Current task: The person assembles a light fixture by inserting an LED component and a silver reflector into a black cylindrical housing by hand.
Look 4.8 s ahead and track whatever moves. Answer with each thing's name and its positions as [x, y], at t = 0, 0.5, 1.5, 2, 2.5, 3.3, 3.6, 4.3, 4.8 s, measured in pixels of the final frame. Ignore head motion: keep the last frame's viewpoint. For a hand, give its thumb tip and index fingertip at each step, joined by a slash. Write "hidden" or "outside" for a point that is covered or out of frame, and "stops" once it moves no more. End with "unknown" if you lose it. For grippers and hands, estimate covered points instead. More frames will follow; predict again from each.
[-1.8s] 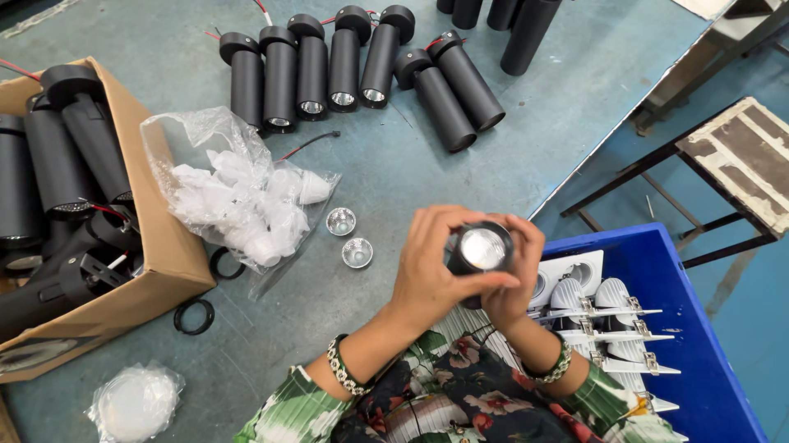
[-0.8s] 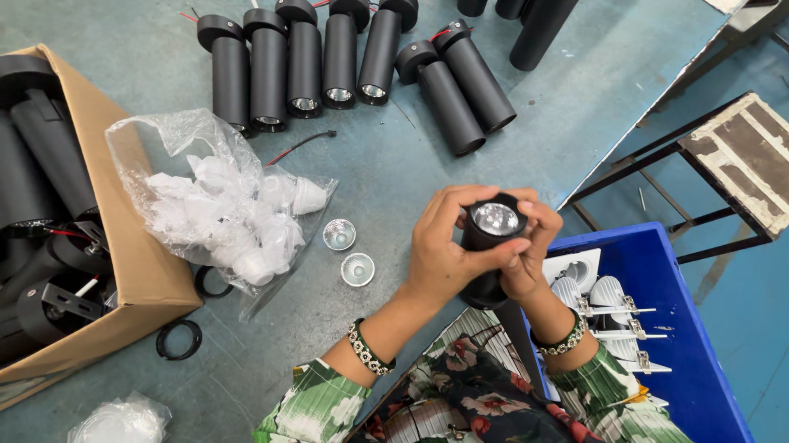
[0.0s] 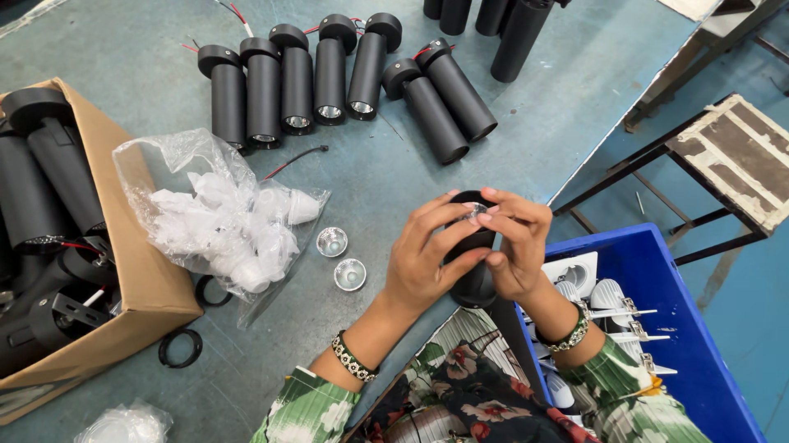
black cylindrical light housing with silver reflector: [472, 251] [479, 251] [532, 280] [493, 263] [469, 260] [468, 264] [472, 263] [477, 261] [483, 266]
left hand: [486, 253]/[473, 221] [501, 267]/[485, 234] [572, 320]/[525, 237] [528, 294]/[499, 220] [496, 290]/[473, 239] [495, 282]/[474, 256] [499, 279]/[477, 256] [504, 291]/[473, 230] [497, 291]/[477, 224]
right hand: [488, 257]/[485, 218] [497, 291]/[497, 234] [539, 300]/[493, 253] [513, 281]/[467, 240] [468, 283]/[484, 228] [483, 235]/[462, 228] [484, 237]/[474, 234] [525, 238]/[497, 208] [478, 293]/[495, 242]

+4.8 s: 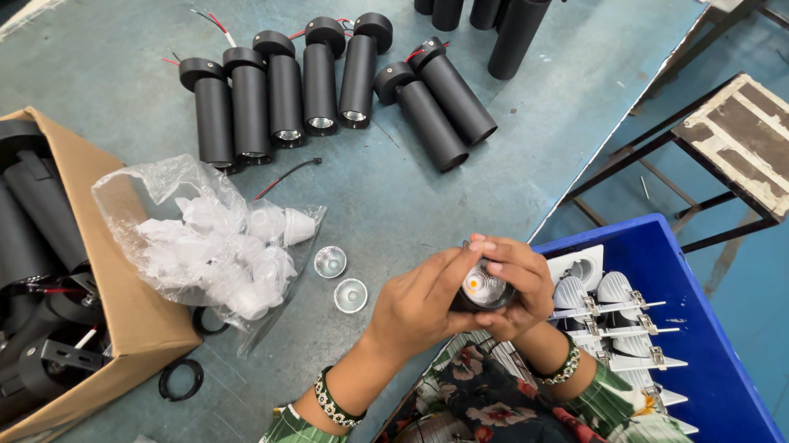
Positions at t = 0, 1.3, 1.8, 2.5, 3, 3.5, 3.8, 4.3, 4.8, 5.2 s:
black cylindrical light housing with silver reflector: [482, 288] [477, 290] [477, 291] [476, 292] [474, 292] [478, 292] [474, 274] [461, 284] stops
left hand: [498, 313]/[474, 247] [489, 272]/[484, 241] [482, 284]/[475, 252] [481, 283]/[470, 250] [471, 255]/[481, 257] [475, 257]/[478, 264] [478, 268]/[466, 234] [503, 320]/[451, 241] [473, 288]/[457, 254] [473, 283]/[452, 257]
right hand: [478, 316]/[493, 261] [465, 329]/[516, 262] [465, 335]/[468, 272] [470, 333]/[501, 263] [473, 317]/[504, 291] [478, 321]/[506, 292] [498, 289]/[509, 254] [496, 337]/[483, 253] [444, 313]/[474, 299] [447, 307]/[465, 300]

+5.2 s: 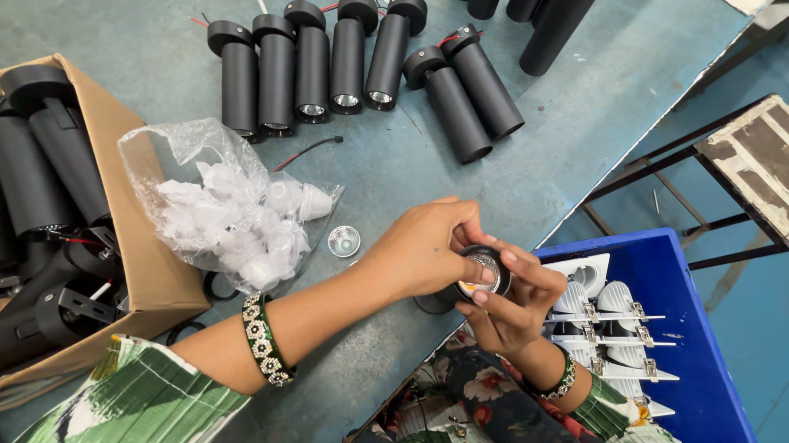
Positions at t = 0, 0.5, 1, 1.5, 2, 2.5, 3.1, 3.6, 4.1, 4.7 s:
black cylindrical light housing with silver reflector: [471, 278] [470, 283] [472, 289] [461, 298] [467, 314] [460, 311] [462, 319] [448, 313] [447, 313] [456, 326]
left hand: [490, 278]/[470, 249] [489, 277]/[471, 250] [481, 269]/[483, 251] [474, 258]/[484, 276] [478, 272]/[487, 287] [489, 350]/[458, 271] [471, 306]/[464, 282] [443, 306]/[456, 282] [441, 302]/[453, 273] [451, 372]/[448, 300]
right hand: [459, 298]/[480, 294] [458, 301]/[484, 296] [469, 320]/[528, 275] [454, 325]/[497, 296] [447, 327]/[496, 315] [483, 331]/[497, 305] [433, 367]/[456, 293] [423, 340]/[440, 292] [426, 341]/[443, 294] [440, 361]/[490, 295]

